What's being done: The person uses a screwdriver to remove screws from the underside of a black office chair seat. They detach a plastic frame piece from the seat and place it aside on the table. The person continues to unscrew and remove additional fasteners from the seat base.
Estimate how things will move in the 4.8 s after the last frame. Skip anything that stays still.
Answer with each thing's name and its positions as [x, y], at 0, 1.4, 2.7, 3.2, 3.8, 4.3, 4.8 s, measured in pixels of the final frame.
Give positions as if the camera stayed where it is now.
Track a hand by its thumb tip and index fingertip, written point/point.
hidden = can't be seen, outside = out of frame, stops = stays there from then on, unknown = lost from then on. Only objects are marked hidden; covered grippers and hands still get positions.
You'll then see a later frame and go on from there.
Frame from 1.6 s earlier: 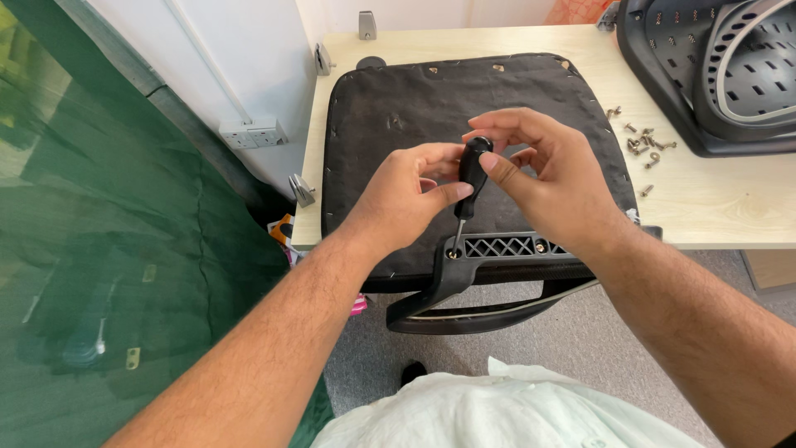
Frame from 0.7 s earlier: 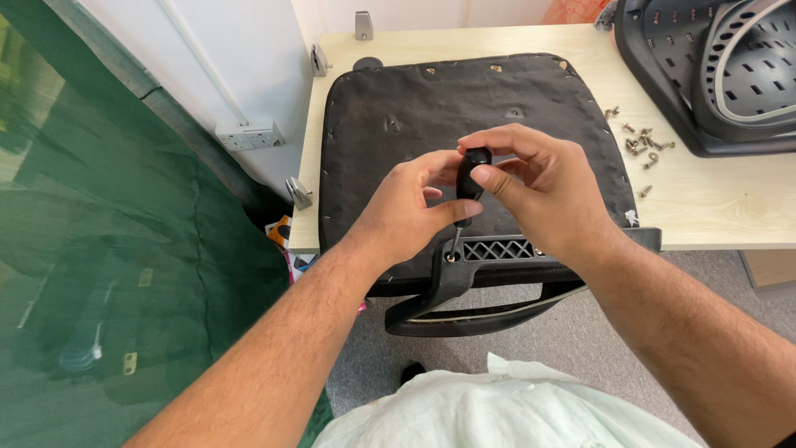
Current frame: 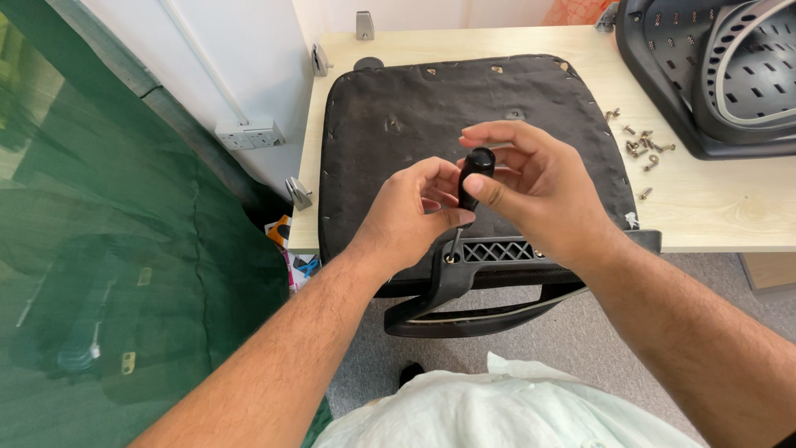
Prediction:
left hand: [474, 217]/[469, 185] [470, 221]/[475, 184] [467, 229]/[465, 206] [467, 233]/[468, 203] [464, 223]/[464, 200] [467, 225]/[465, 198] [471, 222]/[466, 194]
right hand: [474, 181]/[468, 141] [464, 186]/[458, 145] [464, 189]/[459, 151] [461, 192]/[451, 158] [457, 185]/[452, 143] [460, 181]/[451, 140] [461, 182]/[457, 138]

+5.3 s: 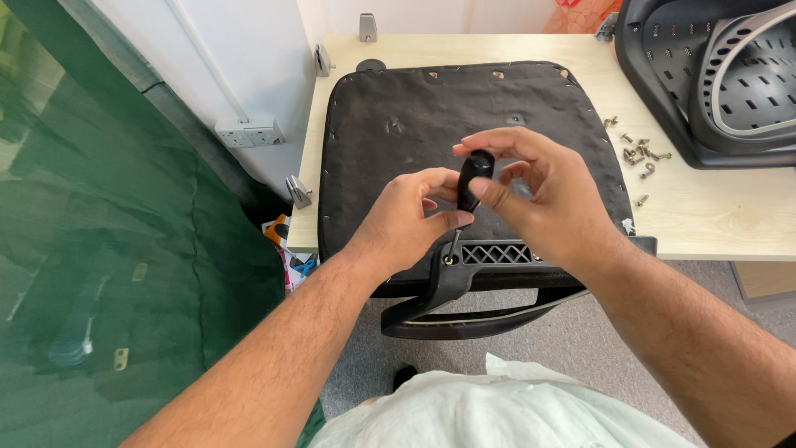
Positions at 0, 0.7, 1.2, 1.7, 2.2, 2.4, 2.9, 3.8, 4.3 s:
black-handled screwdriver: [468, 200] [468, 202] [479, 204] [480, 199] [482, 192] [485, 189] [488, 192] [484, 201] [474, 198]
left hand: [473, 220]/[475, 188] [483, 228]/[466, 198] [488, 236]/[478, 215] [489, 231]/[477, 212] [493, 214]/[487, 195] [497, 217]/[477, 192] [496, 222]/[479, 195] [494, 223]/[473, 200] [490, 227]/[459, 205]
right hand: [469, 188]/[465, 145] [467, 195]/[469, 155] [491, 197]/[478, 147] [493, 189]/[483, 136] [497, 177]/[482, 134] [489, 181]/[492, 142] [489, 176]/[495, 136] [478, 193]/[467, 148] [474, 199]/[466, 141]

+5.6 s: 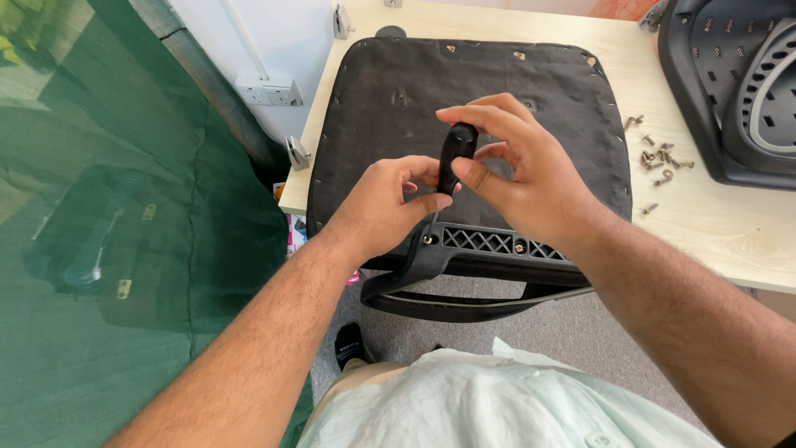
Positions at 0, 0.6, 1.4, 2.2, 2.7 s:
black-handled screwdriver: [448, 177] [477, 177] [520, 175] [506, 191] [506, 188]
metal screw: [427, 239] [427, 239] hidden [449, 204] hidden
left hand: [454, 204]/[454, 181] [431, 254]/[431, 227] [443, 242]/[424, 236] [426, 208]/[425, 202] [493, 213]/[494, 215]
right hand: [453, 170]/[441, 117] [500, 155]/[510, 92] [560, 150]/[585, 95] [550, 202]/[565, 198] [496, 232]/[492, 212]

